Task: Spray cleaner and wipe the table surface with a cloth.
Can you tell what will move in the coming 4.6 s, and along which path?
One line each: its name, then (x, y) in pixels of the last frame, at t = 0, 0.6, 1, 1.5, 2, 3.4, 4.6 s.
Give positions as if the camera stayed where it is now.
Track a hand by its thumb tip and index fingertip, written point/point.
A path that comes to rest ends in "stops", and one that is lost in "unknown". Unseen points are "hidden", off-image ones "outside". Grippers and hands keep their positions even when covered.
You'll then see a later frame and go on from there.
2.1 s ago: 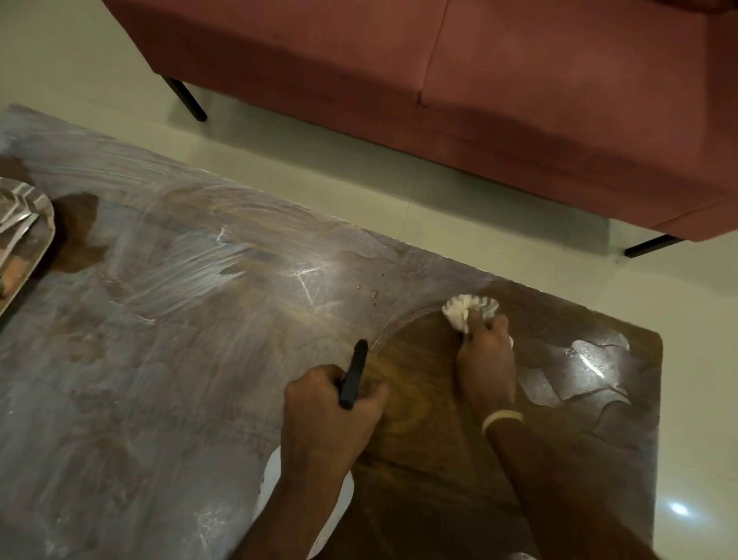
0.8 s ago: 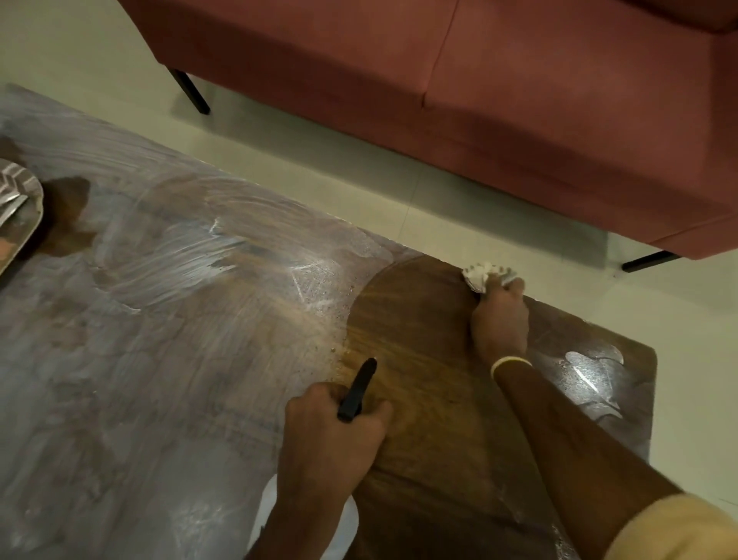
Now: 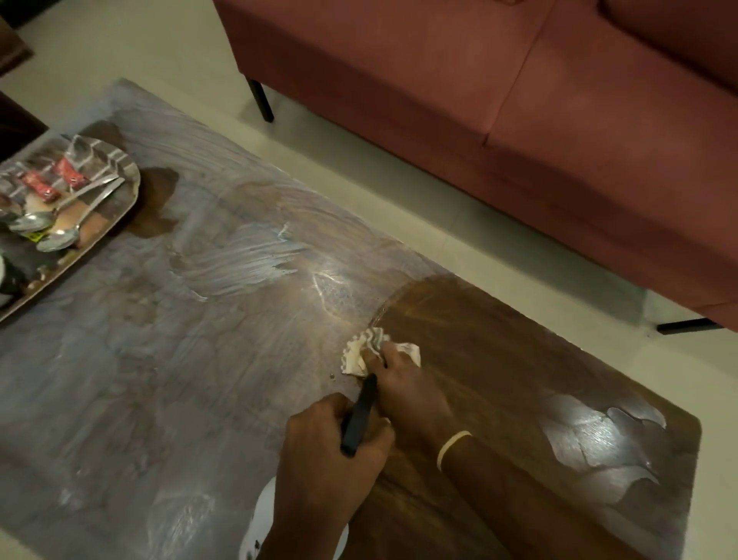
white spray bottle with black trigger head: (326, 476) (293, 488) (271, 493) (246, 517) outside outside outside
striped white cloth: (375, 352) (370, 276) (345, 343) (329, 390) (369, 379) (283, 457) outside
left hand: (388, 412)/(363, 439) (357, 424)/(324, 454) (330, 426)/(299, 455) (298, 474)/(255, 512) (249, 507)/(219, 541) outside outside
right hand: (384, 366)/(372, 332) (394, 283)/(384, 263) (344, 361)/(334, 323) (331, 417)/(321, 376) (354, 418)/(350, 376) (307, 491)/(292, 451) outside

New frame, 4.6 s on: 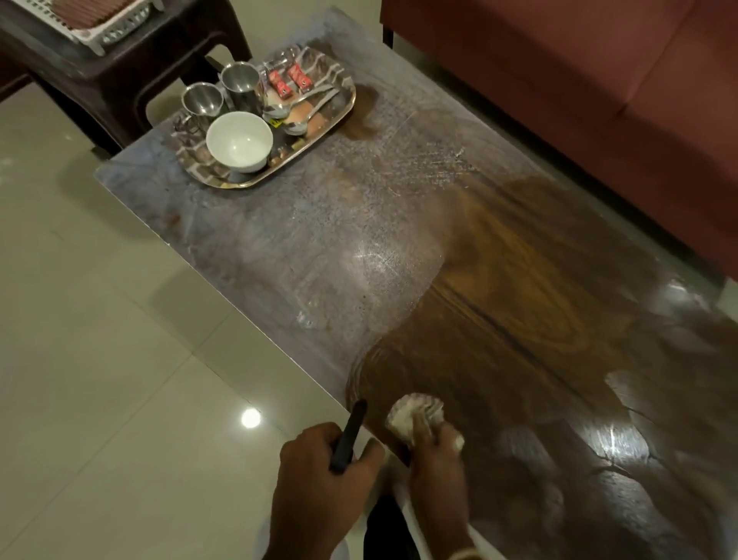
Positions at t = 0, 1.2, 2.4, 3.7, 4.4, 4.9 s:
white spray bottle with black trigger head: (331, 480) (300, 429) (285, 412) (307, 388) (368, 361) (393, 331)
striped white cloth: (420, 419) (335, 321) (337, 337) (383, 255) (461, 258) (478, 247)
left hand: (382, 437)/(352, 468) (349, 377)/(337, 398) (336, 371)/(322, 366) (357, 331)/(342, 348) (415, 312)/(391, 331) (439, 281)/(419, 306)
right hand: (400, 453)/(402, 411) (349, 319)/(342, 301) (302, 369)/(324, 347) (391, 277)/(386, 252) (452, 288)/(449, 257) (476, 268)/(474, 240)

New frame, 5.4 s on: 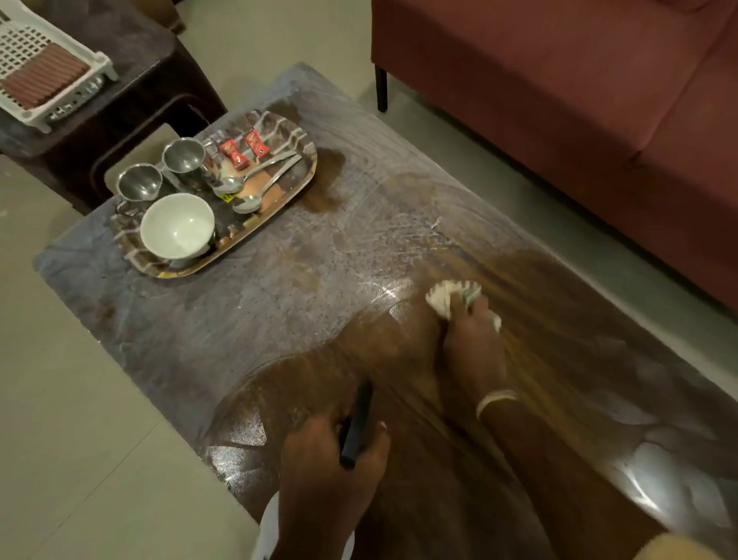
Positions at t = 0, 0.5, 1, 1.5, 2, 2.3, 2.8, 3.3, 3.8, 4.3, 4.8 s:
white spray bottle with black trigger head: (333, 479) (384, 421) (375, 408) (363, 361) (376, 318) (384, 308) (387, 296) (395, 298) (381, 309) (348, 332) (324, 343)
striped white cloth: (458, 301) (484, 304) (506, 275) (498, 258) (511, 239) (445, 251) (477, 235) (519, 236) (466, 264) (383, 272) (351, 279)
left hand: (396, 423)/(367, 443) (446, 377)/(405, 397) (425, 361)/(401, 382) (415, 331)/(386, 349) (422, 290)/(397, 303) (434, 288)/(405, 299) (435, 278)/(410, 286) (451, 282)/(420, 289) (434, 293)/(413, 304) (401, 309)/(384, 323) (373, 315)/(349, 329)
right hand: (448, 332)/(448, 299) (479, 321)/(481, 293) (502, 302)/(503, 277) (497, 282)/(497, 258) (511, 271)/(515, 250) (439, 271)/(439, 241) (478, 248)/(482, 224) (520, 253)/(521, 233) (469, 280)/(472, 250) (381, 292)/(378, 261) (359, 281)/(357, 252)

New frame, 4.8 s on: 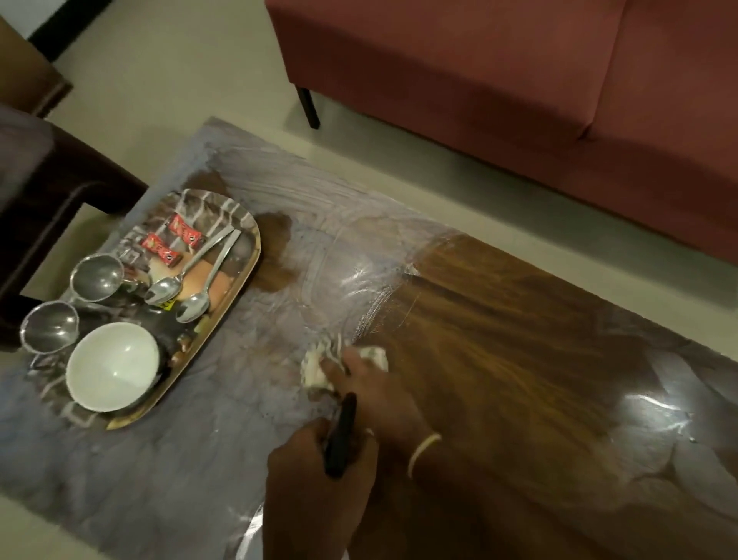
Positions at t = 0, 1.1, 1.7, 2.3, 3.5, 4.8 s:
white spray bottle with black trigger head: (326, 485) (342, 407) (342, 456) (324, 495) outside outside
striped white cloth: (334, 365) (436, 215) (450, 254) (399, 300) (340, 338) (228, 529)
left hand: (373, 426)/(350, 454) (372, 345)/(353, 369) (372, 398)/(350, 426) (343, 447)/(321, 469) outside outside
right hand: (344, 365)/(333, 331) (434, 235)/(435, 213) (454, 273)/(447, 250) (393, 322)/(378, 296) (341, 380)/(327, 349) outside

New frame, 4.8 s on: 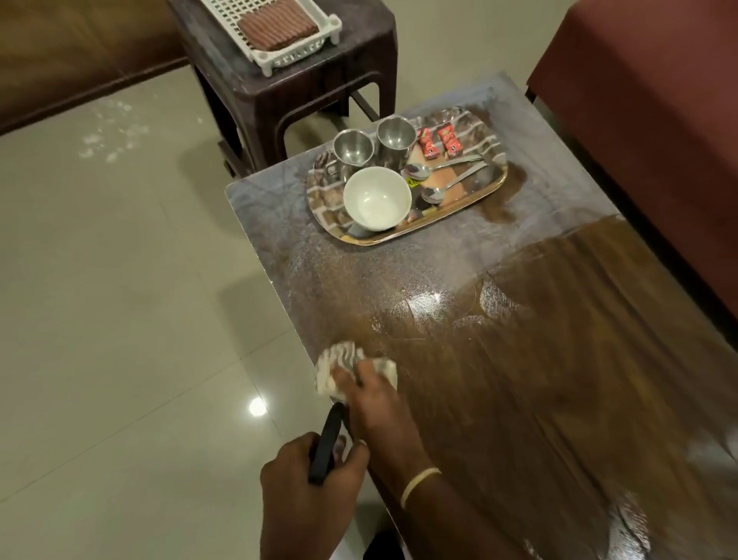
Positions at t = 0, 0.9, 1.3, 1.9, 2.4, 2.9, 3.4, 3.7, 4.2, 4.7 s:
white spray bottle with black trigger head: (317, 485) (324, 486) (368, 466) (421, 388) (383, 377) (386, 370) stops
striped white cloth: (349, 371) (371, 344) (468, 274) (496, 352) (432, 403) (433, 409) stops
serving tray with bowl, steel cups, spoons and candies: (406, 177) (406, 177) (406, 177) (406, 177) (406, 177) (406, 177) (400, 177) (401, 185) (533, 277) (634, 439)
left hand: (364, 441)/(340, 478) (368, 443)/(348, 471) (428, 425)/(414, 440) (496, 371)/(453, 339) (444, 393)/(427, 328) (316, 249)/(319, 242) (316, 207)/(323, 210) (322, 211)/(325, 204) (451, 236)/(458, 222) (564, 340)/(589, 342)
right hand: (364, 401)/(345, 368) (378, 369)/(362, 336) (475, 294)/(466, 268) (495, 374)/(495, 343) (416, 410)/(439, 379) (523, 233)/(520, 226) (499, 167)/(491, 168) (504, 178)/(501, 175) (640, 357)/(641, 350) outside

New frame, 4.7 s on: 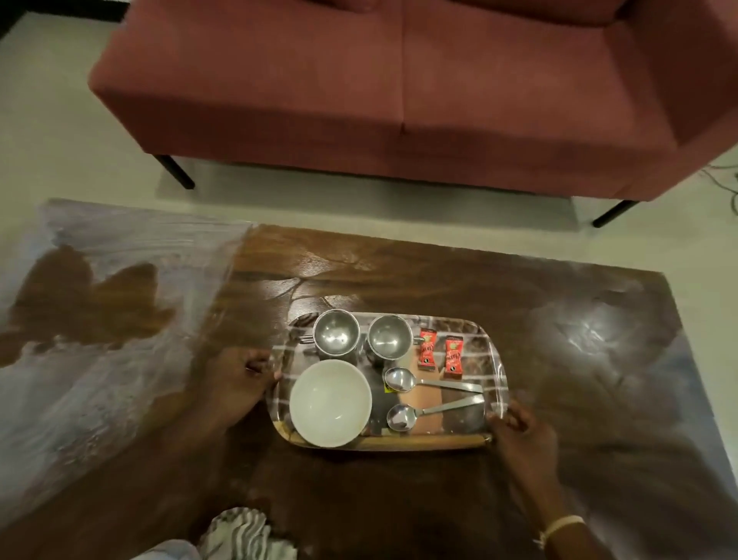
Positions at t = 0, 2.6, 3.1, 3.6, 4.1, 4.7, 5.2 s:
white spray bottle with black trigger head: (167, 552) outside outside outside outside outside outside
striped white cloth: (246, 537) (247, 527) (202, 464) (91, 490) outside outside outside
left hand: (279, 375)/(287, 363) outside outside outside outside outside outside
right hand: (487, 416)/(489, 403) (217, 554)/(235, 523) (187, 496)/(173, 464) (95, 534)/(46, 512) outside outside outside

